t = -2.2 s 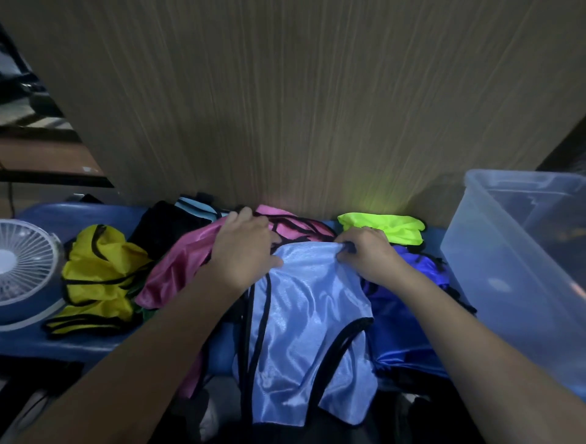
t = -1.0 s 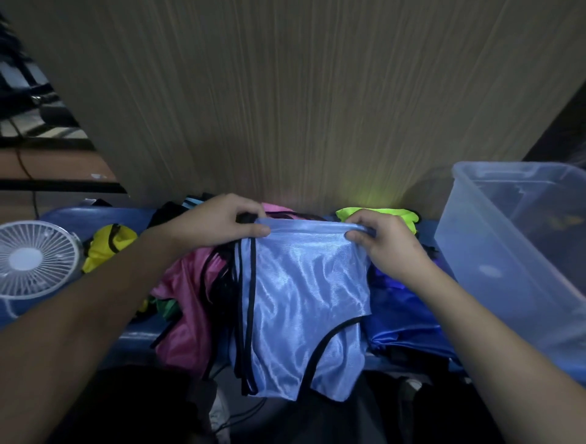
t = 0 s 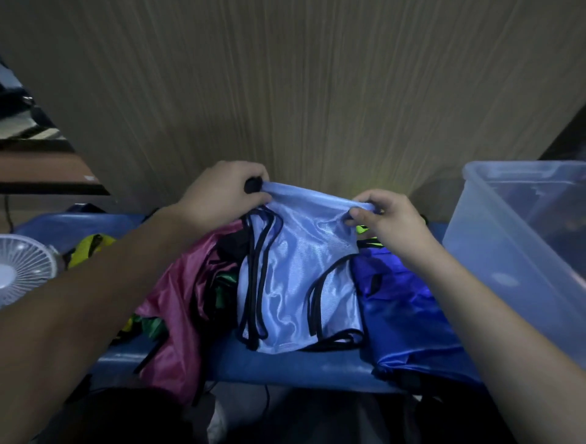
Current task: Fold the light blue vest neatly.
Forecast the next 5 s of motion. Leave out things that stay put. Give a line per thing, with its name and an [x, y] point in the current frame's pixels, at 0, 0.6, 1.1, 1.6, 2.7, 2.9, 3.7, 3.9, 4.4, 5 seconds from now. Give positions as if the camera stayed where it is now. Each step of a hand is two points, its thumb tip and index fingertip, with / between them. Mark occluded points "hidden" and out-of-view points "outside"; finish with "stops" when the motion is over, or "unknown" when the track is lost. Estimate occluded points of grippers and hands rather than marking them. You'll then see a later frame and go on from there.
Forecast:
light blue vest: [302, 272] [316, 313] [322, 317] [309, 319] [306, 351] [294, 339] [300, 310] [307, 319] [302, 340] [302, 346]
left hand: [270, 195]/[264, 194] [284, 371]/[275, 354] [303, 317]/[294, 305] [290, 307]/[277, 285] [297, 298]/[295, 276] [287, 279]/[279, 281] [274, 265]/[277, 257] [274, 292]/[282, 275] [243, 338]/[284, 336] [287, 345]/[291, 303]
right hand: [352, 211]/[351, 213] [360, 318]/[357, 316] [335, 266]/[328, 251] [331, 278]/[341, 266] [285, 286]/[282, 263] [305, 292]/[305, 264] [331, 283]/[331, 276] [349, 296]/[335, 288] [347, 358]/[329, 342] [321, 369]/[301, 303]

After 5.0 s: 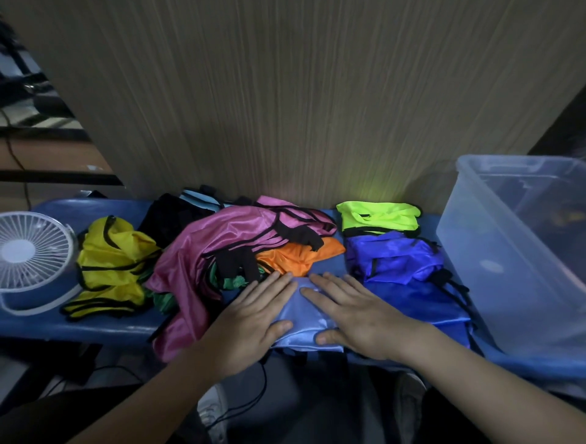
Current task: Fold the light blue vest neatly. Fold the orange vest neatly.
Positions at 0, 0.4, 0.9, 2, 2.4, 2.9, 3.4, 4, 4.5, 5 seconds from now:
light blue vest: [304, 318] [294, 314] [292, 306] [294, 284] [292, 230] [297, 216] [307, 216] stops
orange vest: [298, 256] [317, 244] [289, 233] [246, 228] [235, 225] [225, 224] [204, 233] [208, 246] [246, 268] [255, 285]
pink vest: [211, 244] [210, 240] [199, 234] [173, 238] [167, 236] [162, 234] [156, 231] [156, 229] [162, 231] [162, 241]
left hand: [289, 319]/[293, 282] [303, 262]/[315, 242] [279, 257]/[291, 239] [250, 246]/[258, 227] [243, 240]/[253, 219] [231, 232]/[246, 221] [228, 236]/[244, 217] [195, 263]/[214, 243] [201, 249]/[221, 232] [307, 351]/[317, 299]
right hand: [321, 337]/[303, 282] [317, 334]/[301, 282] [315, 323]/[300, 276] [319, 317]/[292, 279] [312, 246]/[288, 222] [310, 235]/[298, 205] [219, 260]/[241, 230] [258, 250]/[259, 236] [318, 289]/[320, 271] [320, 297]/[325, 290]

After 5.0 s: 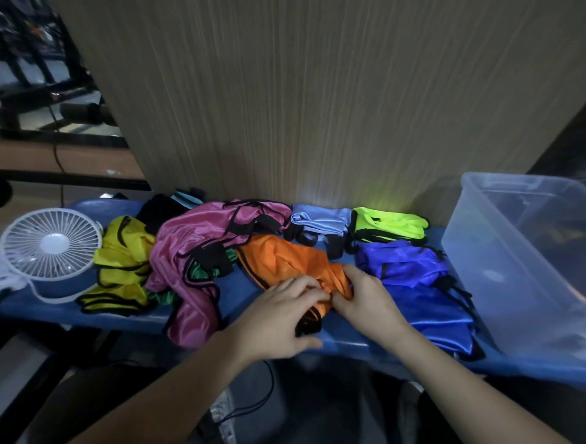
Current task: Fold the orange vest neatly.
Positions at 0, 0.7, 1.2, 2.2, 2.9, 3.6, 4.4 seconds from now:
orange vest: [293, 269] [335, 275] [333, 263] [321, 311] [313, 326] [314, 329] [323, 322]
left hand: [322, 343]/[331, 296] [288, 272]/[291, 257] [300, 269]/[299, 245] [290, 274]/[259, 240] [289, 272]/[304, 249] [280, 279]/[305, 251] [312, 301]/[316, 276]
right hand: [334, 295]/[339, 288] [380, 281]/[379, 266] [357, 290]/[368, 241] [342, 278]/[341, 271] [319, 299]/[304, 247] [305, 309]/[295, 289] [310, 269]/[325, 275]

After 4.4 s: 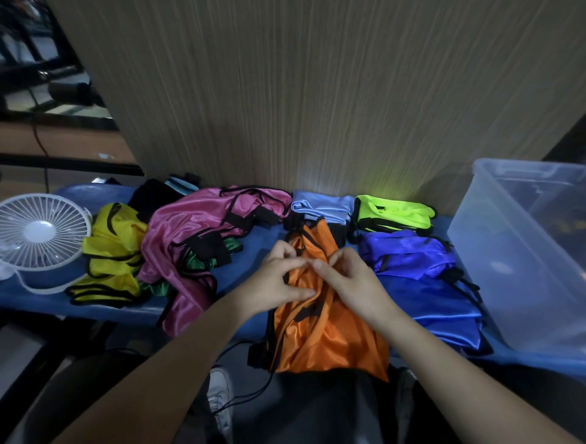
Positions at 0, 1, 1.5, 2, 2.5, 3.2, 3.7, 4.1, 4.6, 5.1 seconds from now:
orange vest: [325, 316] [335, 316] [333, 307] [334, 329] [334, 310] [314, 325] [313, 323] [316, 325] [323, 331] [332, 339]
left hand: [314, 293]/[318, 267] [321, 283]/[322, 250] [314, 243]/[320, 240] [341, 250]/[335, 251] [336, 228]/[334, 242] [332, 244]/[329, 248] [318, 235]/[324, 239] [305, 245]/[310, 233] [308, 306]/[325, 295] [337, 277]/[345, 269]
right hand: [312, 261]/[328, 267] [367, 268]/[375, 276] [362, 286]/[355, 253] [325, 276]/[326, 270] [344, 246]/[349, 244] [340, 257]/[339, 237] [369, 242]/[355, 241] [364, 241]/[354, 237] [363, 242]/[354, 241] [365, 239]/[356, 236]

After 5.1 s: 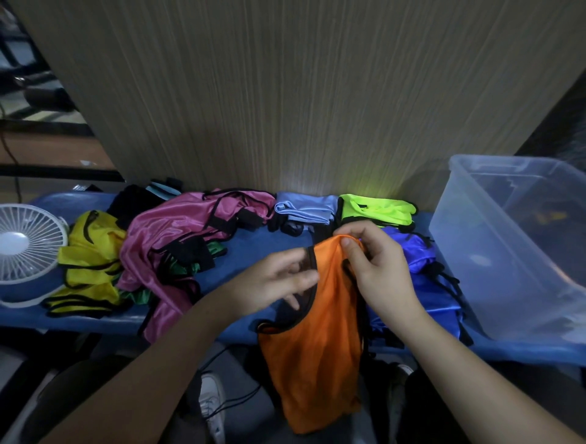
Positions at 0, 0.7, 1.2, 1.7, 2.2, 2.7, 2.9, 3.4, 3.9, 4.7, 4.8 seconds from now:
orange vest: [314, 339] [297, 327] [298, 329] [309, 324] [302, 314] [303, 303] [309, 296] [317, 328] [281, 291] [305, 322] [299, 322]
left hand: [317, 277]/[326, 269] [311, 252]/[315, 253] [316, 304]/[315, 284] [287, 303]/[281, 292] [267, 274]/[263, 272] [249, 239]/[236, 240] [244, 220]/[240, 225] [215, 218]/[215, 218] [213, 197]/[207, 199] [252, 259]/[243, 263] [251, 261]/[243, 262]
right hand: [344, 238]/[335, 235] [336, 259]/[327, 246] [351, 242]/[340, 247] [381, 221]/[367, 226] [395, 210]/[377, 209] [402, 128]/[393, 131] [435, 76]/[417, 74] outside [438, 67]/[403, 89] [423, 176]/[406, 189] [428, 180]/[397, 200]

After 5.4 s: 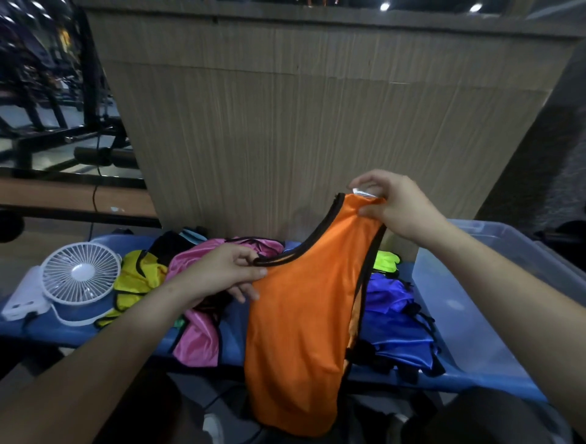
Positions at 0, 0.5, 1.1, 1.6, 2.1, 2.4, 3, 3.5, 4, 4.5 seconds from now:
orange vest: [305, 316] [302, 277] [299, 258] [289, 306] [280, 333] [285, 332] [287, 337] [288, 336] [288, 339] [284, 328]
left hand: [268, 271]/[260, 273] [280, 218]/[275, 222] [279, 203]/[276, 205] [260, 245]/[258, 245] [248, 301]/[252, 294] [230, 314]/[252, 314] [266, 273]/[263, 267] [268, 283]/[273, 269] [274, 286]/[274, 281] [267, 258]/[265, 265]
right hand: [362, 214]/[352, 190] [351, 166]/[347, 165] [349, 155]/[346, 150] [335, 211]/[327, 205] [312, 354]/[305, 344] [297, 398]/[292, 373] [313, 282]/[324, 271] [321, 296]/[333, 278] [316, 296]/[325, 288] [323, 277]/[323, 278]

